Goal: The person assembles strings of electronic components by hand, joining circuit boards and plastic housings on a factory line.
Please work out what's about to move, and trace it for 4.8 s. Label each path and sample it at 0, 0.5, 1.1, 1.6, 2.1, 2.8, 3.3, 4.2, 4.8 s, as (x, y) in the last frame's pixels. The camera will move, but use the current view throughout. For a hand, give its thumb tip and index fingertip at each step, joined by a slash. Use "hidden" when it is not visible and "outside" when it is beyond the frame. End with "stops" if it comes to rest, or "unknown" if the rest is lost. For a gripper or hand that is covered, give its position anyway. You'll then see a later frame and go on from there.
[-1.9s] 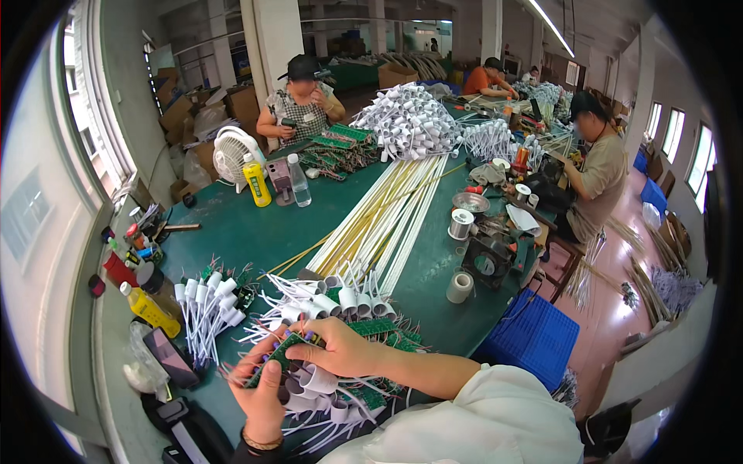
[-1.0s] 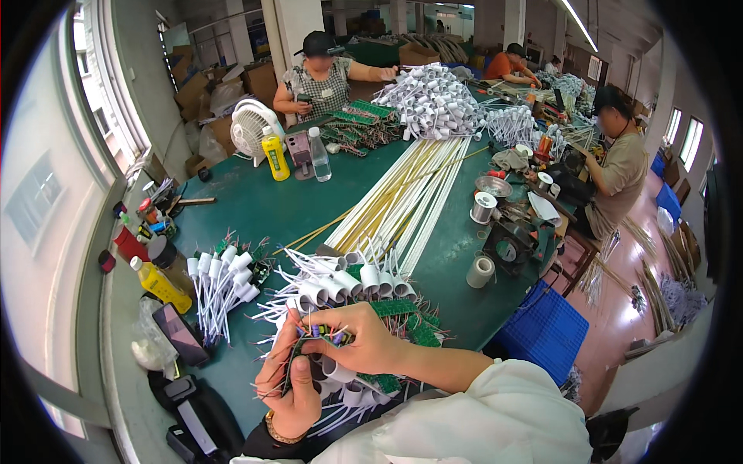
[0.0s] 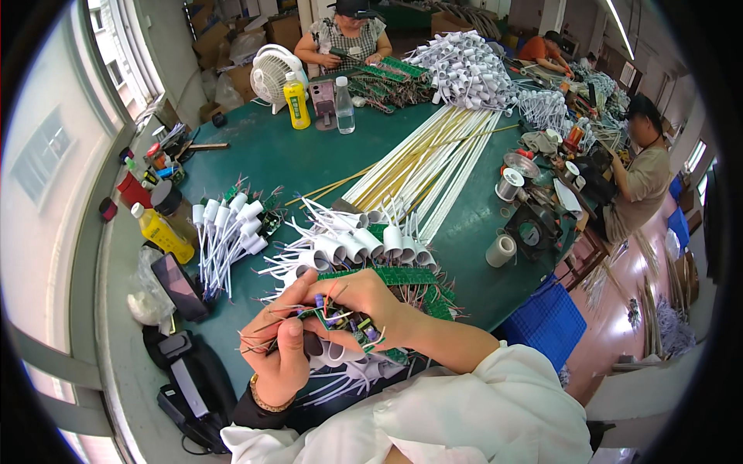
green circuit boards with white sockets: (334, 325) (329, 310) (336, 308) (337, 290) (329, 311) (274, 216) (240, 210) (269, 214) hidden
green circuit board strip with white sockets: (377, 276) (377, 276) (377, 276) (377, 276) (377, 276) (377, 276) (377, 276) (419, 272) (420, 245)
left hand: (297, 320)/(303, 284) (264, 320)/(309, 271) (301, 289)/(300, 298) (300, 301)/(286, 306) (237, 274)/(277, 264) (209, 231)/(218, 259) (230, 234)/(218, 225) (288, 299)/(295, 266) (326, 235)/(322, 223)
right hand: (310, 330)/(314, 307) (310, 330)/(288, 290) (328, 321)/(313, 286) (321, 295)/(306, 270) (316, 316)/(320, 270) (385, 268)/(349, 226) (434, 299)/(431, 293) (453, 270)/(451, 261) (431, 270)/(434, 272)

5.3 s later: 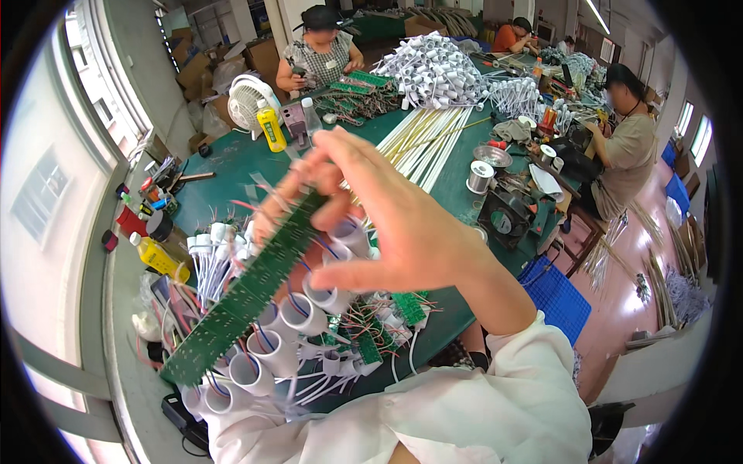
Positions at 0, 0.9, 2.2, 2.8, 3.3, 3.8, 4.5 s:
green circuit board strip with white sockets: (250, 290) (353, 285) (329, 276) (357, 278) (355, 285) (362, 301) (360, 295)
left hand: (258, 170)/(300, 152) (320, 337)/(328, 287) (299, 318)/(290, 294) (303, 324)/(297, 299) (306, 326)/(304, 301) (309, 336)/(310, 308) (314, 331)/(311, 308)
right hand: (322, 277)/(316, 178) (411, 233)/(376, 235) (347, 241)/(362, 240) (363, 271)/(353, 258) (371, 271)/(362, 265) (382, 291)/(367, 278) (382, 287)/(371, 272)

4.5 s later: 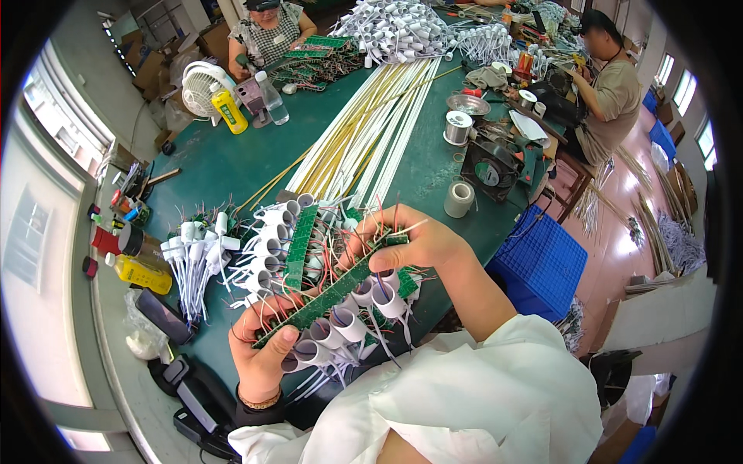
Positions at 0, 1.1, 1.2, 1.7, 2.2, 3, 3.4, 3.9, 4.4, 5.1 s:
green circuit board strip with white sockets: (339, 290) (341, 225) (352, 236) (298, 339) (88, 405) (72, 311) (109, 248) (168, 238) stops
short green circuit board strip with white sockets: hidden (300, 311) (289, 291) (273, 280) (273, 280) (273, 280) (273, 280) (273, 280) (274, 280) (287, 310)
left hand: (298, 330)/(291, 305) (291, 325)/(279, 320) (282, 300)/(263, 267) (280, 350)/(260, 282) (159, 384)/(141, 324) (152, 336)/(151, 280) (141, 282)/(167, 277) (189, 260)/(185, 267) (187, 271)/(162, 265) (289, 301)/(284, 276)
right hand: (367, 270)/(352, 253) (325, 226)/(341, 201) (347, 232)/(356, 205) (314, 353)/(302, 327) (191, 380)/(184, 359) (96, 273)/(104, 238) (182, 180)/(189, 190) (312, 215)/(307, 213) (302, 269)/(306, 248) (315, 273)/(295, 290)

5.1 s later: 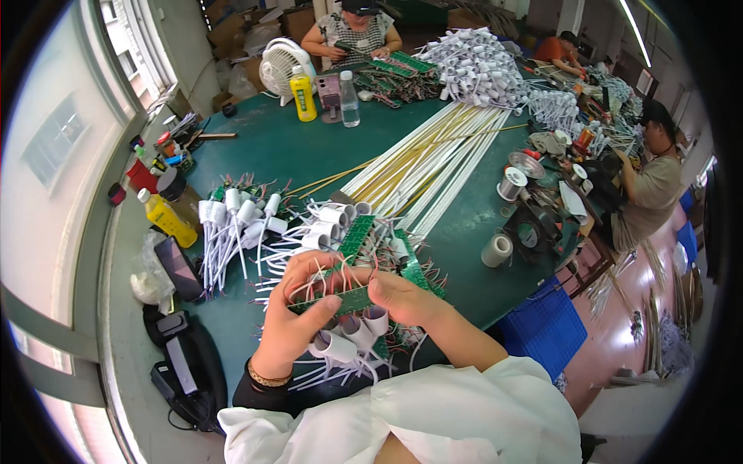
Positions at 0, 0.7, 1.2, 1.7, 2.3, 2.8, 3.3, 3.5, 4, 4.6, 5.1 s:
short green circuit board strip with white sockets: (334, 304) (348, 289) (353, 288) (338, 286) (353, 294) (325, 322) (393, 282) (402, 277) (202, 168) (231, 189) hidden
green circuit board strip with white sockets: (354, 240) (354, 240) (354, 240) (354, 240) (354, 240) (354, 240) (354, 240) (354, 240) (354, 240) (354, 240) (330, 272)
left hand: (336, 297)/(337, 272) (341, 288)/(338, 251) (331, 280)/(326, 245) (297, 261)/(303, 259) (331, 274)/(314, 299) (271, 303)/(278, 243) (383, 368)/(393, 312) (376, 356)/(383, 328) (202, 196)/(195, 197) (258, 249)/(255, 218) (353, 236)/(362, 212)
right hand: (369, 278)/(340, 288) (340, 281)/(339, 262) (335, 289)/(343, 269) (327, 285)/(331, 259) (339, 289)/(350, 279) (320, 337)/(318, 270) (408, 262)/(445, 190) (421, 261)/(425, 190) (381, 296)/(380, 276) (396, 218)/(395, 211) (402, 259)/(400, 251)

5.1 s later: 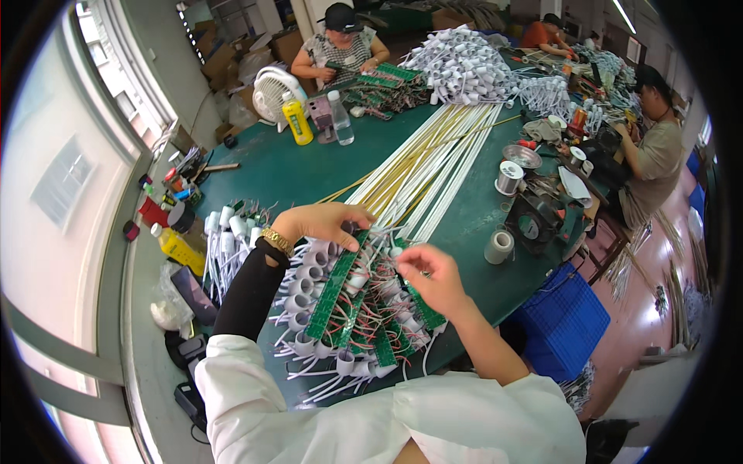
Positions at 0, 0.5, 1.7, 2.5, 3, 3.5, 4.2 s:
green circuit board strip with white sockets: (334, 285) (314, 320) (381, 322) (391, 313) (377, 299) stops
left hand: (355, 250)/(362, 226) (300, 312)/(302, 284) (321, 336)/(339, 317) (335, 318)/(342, 304) (335, 318)/(334, 301) (331, 314)/(330, 299) (328, 313)/(327, 299)
right hand: (402, 267)/(400, 259) (387, 289)/(376, 281) (425, 323)/(388, 304) (444, 311)/(408, 298) (418, 266)/(406, 255) (408, 285)/(402, 281) (409, 278)/(398, 273)

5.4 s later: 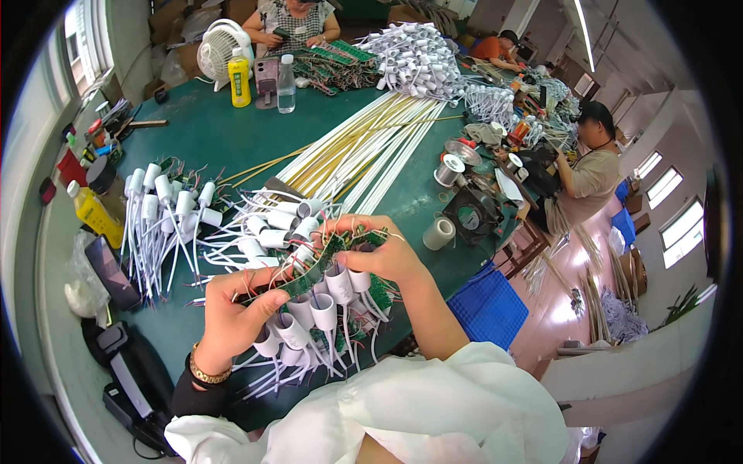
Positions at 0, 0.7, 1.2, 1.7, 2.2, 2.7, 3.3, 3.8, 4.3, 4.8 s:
green circuit board strip with white sockets: (316, 267) (357, 271) (373, 262) (377, 263) (209, 315) (331, 257) (561, 205) (252, 126) (138, 189) (165, 173)
short green circuit board strip with white sockets: hidden hidden (287, 287) (284, 274) (274, 274) (264, 274) (264, 274) (264, 274) (289, 274) (306, 271)
left hand: (287, 296)/(285, 273) (277, 286)/(273, 273) (278, 282)/(272, 272) (280, 291)/(269, 244) (198, 293)/(205, 225) (285, 239)/(285, 183) (375, 281)/(357, 192) (201, 171)/(194, 162) (147, 201)/(124, 208) (250, 271)/(246, 245)
right hand: (339, 261)/(327, 228) (347, 286)/(347, 266) (342, 261)/(347, 245) (354, 267)/(344, 247) (231, 296)/(224, 269) (308, 250)/(308, 226) (563, 182)/(564, 117) (345, 111)/(304, 101) (299, 270)/(305, 249) (330, 252)/(325, 243)

